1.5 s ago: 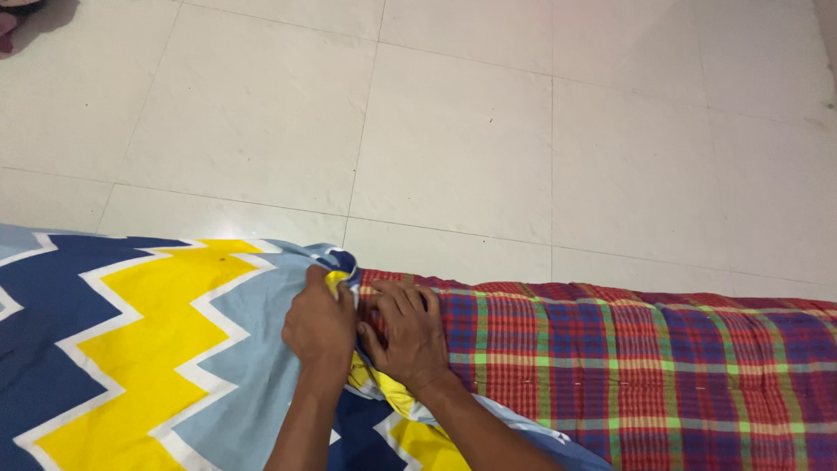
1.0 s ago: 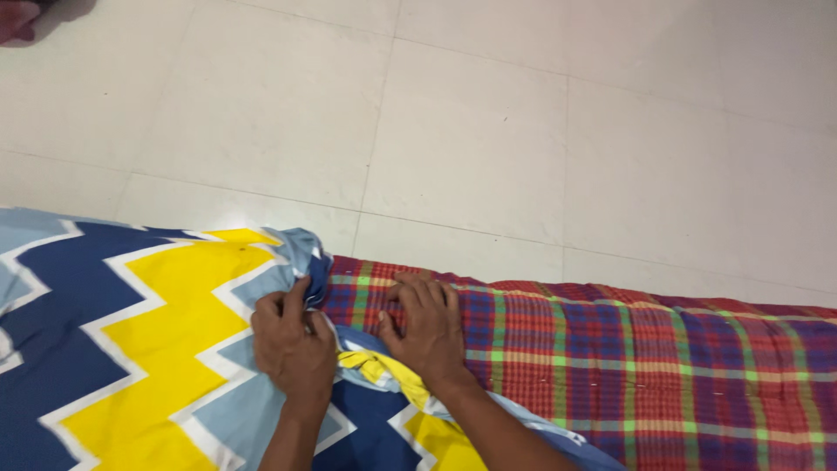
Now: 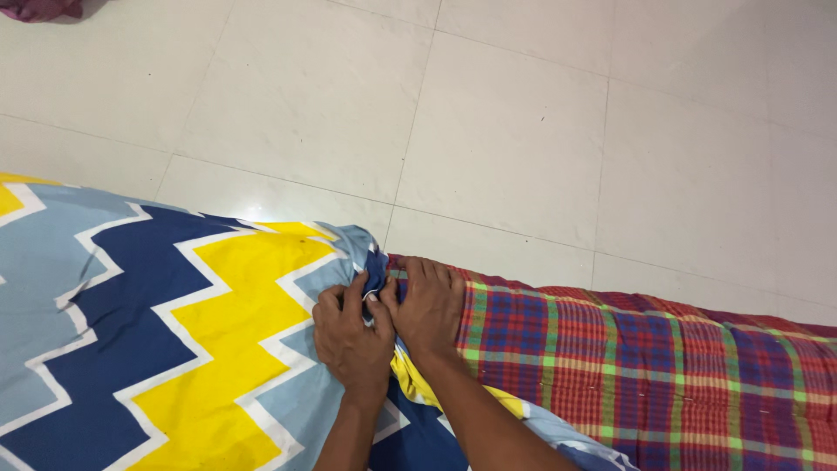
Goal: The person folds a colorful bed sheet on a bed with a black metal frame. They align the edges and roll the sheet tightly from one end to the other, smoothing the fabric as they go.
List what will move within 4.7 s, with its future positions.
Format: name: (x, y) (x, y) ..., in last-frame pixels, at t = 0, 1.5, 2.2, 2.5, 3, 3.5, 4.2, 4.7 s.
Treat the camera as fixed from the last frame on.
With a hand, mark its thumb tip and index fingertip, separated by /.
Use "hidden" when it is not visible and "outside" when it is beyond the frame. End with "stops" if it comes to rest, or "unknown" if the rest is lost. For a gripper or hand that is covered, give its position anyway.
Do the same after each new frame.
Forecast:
blue and yellow zigzag bed sheet: (216, 340) (191, 330) (160, 338) (160, 349) (165, 358) (149, 355) (164, 342) (169, 351)
left hand: (374, 298)/(364, 275) (308, 292)/(304, 256) (314, 283)/(303, 258) (330, 285)/(304, 262) (319, 275)/(283, 254) (323, 274)/(288, 255) (319, 275)/(288, 257) (324, 253)/(296, 263)
right hand: (390, 281)/(403, 267) (390, 276)/(402, 266) (389, 277)/(403, 265) (387, 278)/(399, 261) (331, 273)/(352, 250) stops

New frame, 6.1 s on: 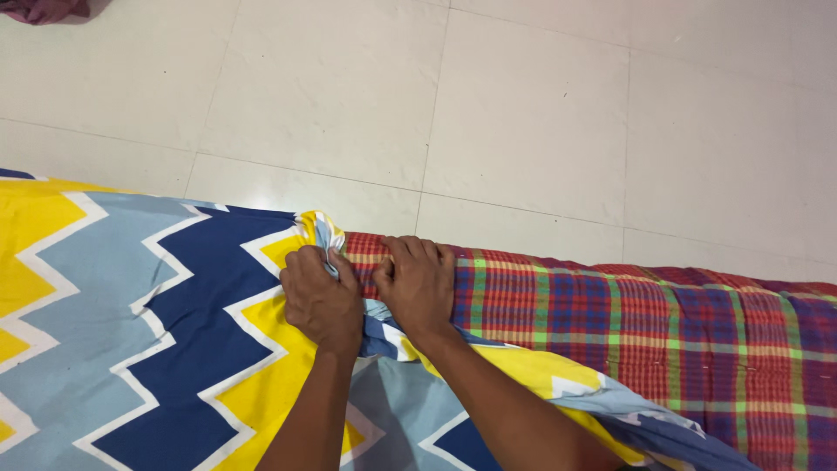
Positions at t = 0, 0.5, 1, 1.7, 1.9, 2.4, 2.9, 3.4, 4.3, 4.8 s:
blue and yellow zigzag bed sheet: (235, 340) (219, 334) (202, 343) (187, 336) (173, 355) (181, 352) (184, 340) (165, 340) (117, 331) (116, 335)
left hand: (335, 251)/(322, 263) (331, 253)/(317, 232) (330, 255)/(317, 264) (311, 267)/(303, 236) (311, 267)/(303, 236) (309, 265)/(301, 240) (310, 249)/(300, 240) (247, 255)/(230, 247) (242, 259)/(220, 237) (241, 260)/(223, 234)
right hand: (384, 262)/(387, 239) (361, 256)/(371, 236) (350, 254)/(371, 245) (351, 251)/(375, 245) (353, 249)/(376, 243) (332, 245)/(337, 232) (312, 242)/(339, 239) (315, 242)/(339, 241) (317, 236)/(340, 241) (319, 235)/(342, 240)

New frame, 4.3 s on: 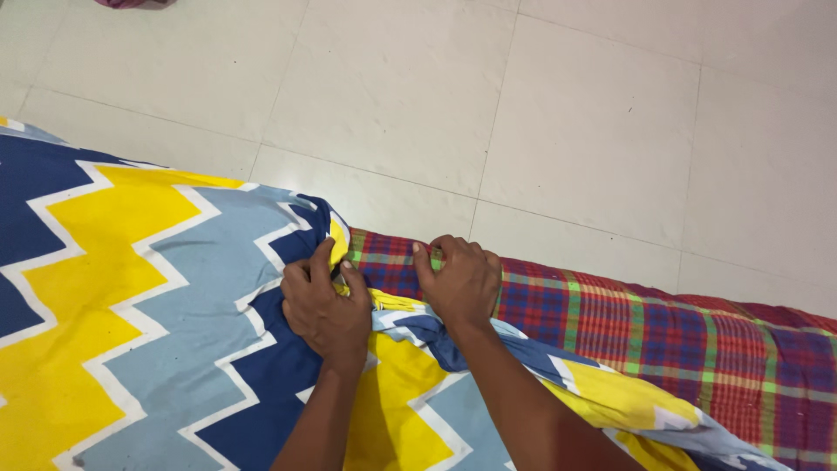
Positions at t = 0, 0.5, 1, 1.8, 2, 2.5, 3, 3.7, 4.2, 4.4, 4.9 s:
blue and yellow zigzag bed sheet: (235, 327) (233, 331) (234, 342) (237, 320) (224, 323) (213, 320) (206, 325) (224, 317) (195, 316) (187, 319) (165, 307)
left hand: (346, 264)/(329, 241) (344, 264)/(330, 238) (345, 265)/(332, 239) (345, 256)/(329, 231) (344, 256)/(328, 232) (344, 255)/(329, 232) (343, 259)/(328, 236) (345, 255)/(324, 235) (307, 289)/(297, 258) (289, 277)/(261, 248) (300, 259)/(275, 231)
right hand: (417, 246)/(434, 252) (418, 245)/(435, 251) (420, 248)/(437, 250) (419, 245)/(434, 234) (391, 275)/(424, 237) (382, 287)/(408, 244) (387, 290)/(412, 248) (379, 250)/(383, 229) (362, 243)/(382, 237) (363, 245)/(383, 238) (328, 303)/(359, 255)

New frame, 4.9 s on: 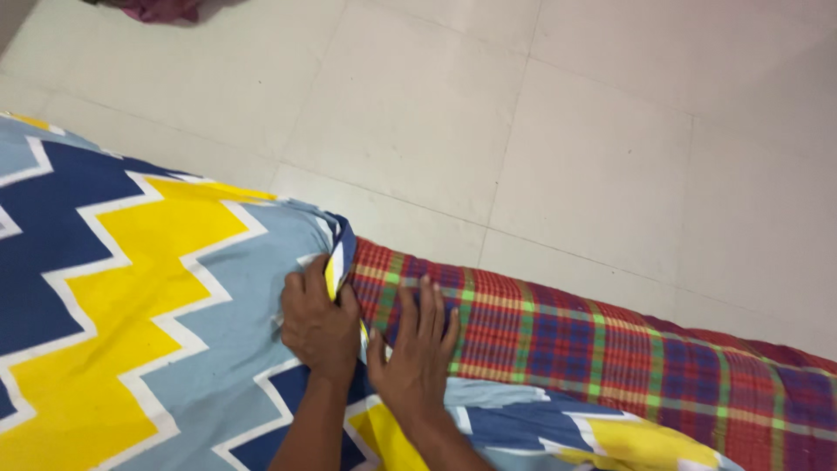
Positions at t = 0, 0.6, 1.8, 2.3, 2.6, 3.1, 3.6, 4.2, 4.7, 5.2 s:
blue and yellow zigzag bed sheet: (216, 327) (228, 324) (174, 312) (163, 316) (153, 313) (147, 309) (153, 302) (140, 309) (144, 303) (133, 299)
left hand: (345, 284)/(324, 256) (333, 284)/(321, 252) (269, 282)/(247, 249) (281, 277)/(270, 245) stops
right hand: (373, 329)/(406, 284) (371, 268)/(387, 255) (355, 271)/(384, 253) stops

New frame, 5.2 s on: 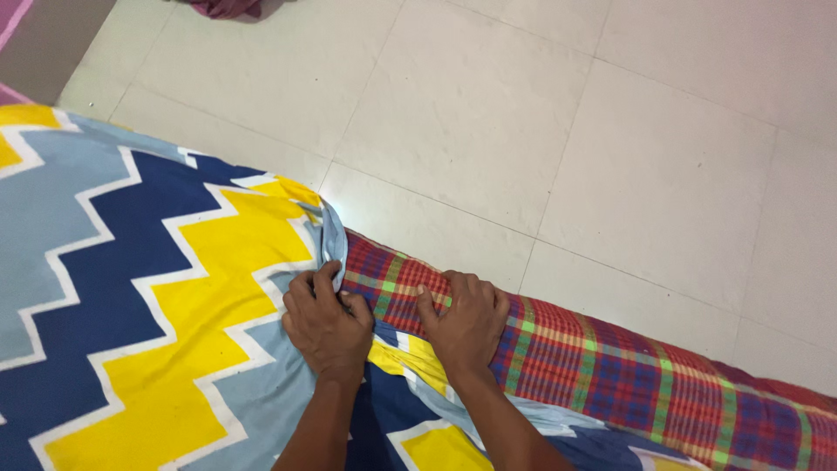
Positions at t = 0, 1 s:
left hand: (346, 293)/(333, 264) (307, 304)/(305, 287)
right hand: (420, 288)/(447, 277) (367, 261)/(373, 255)

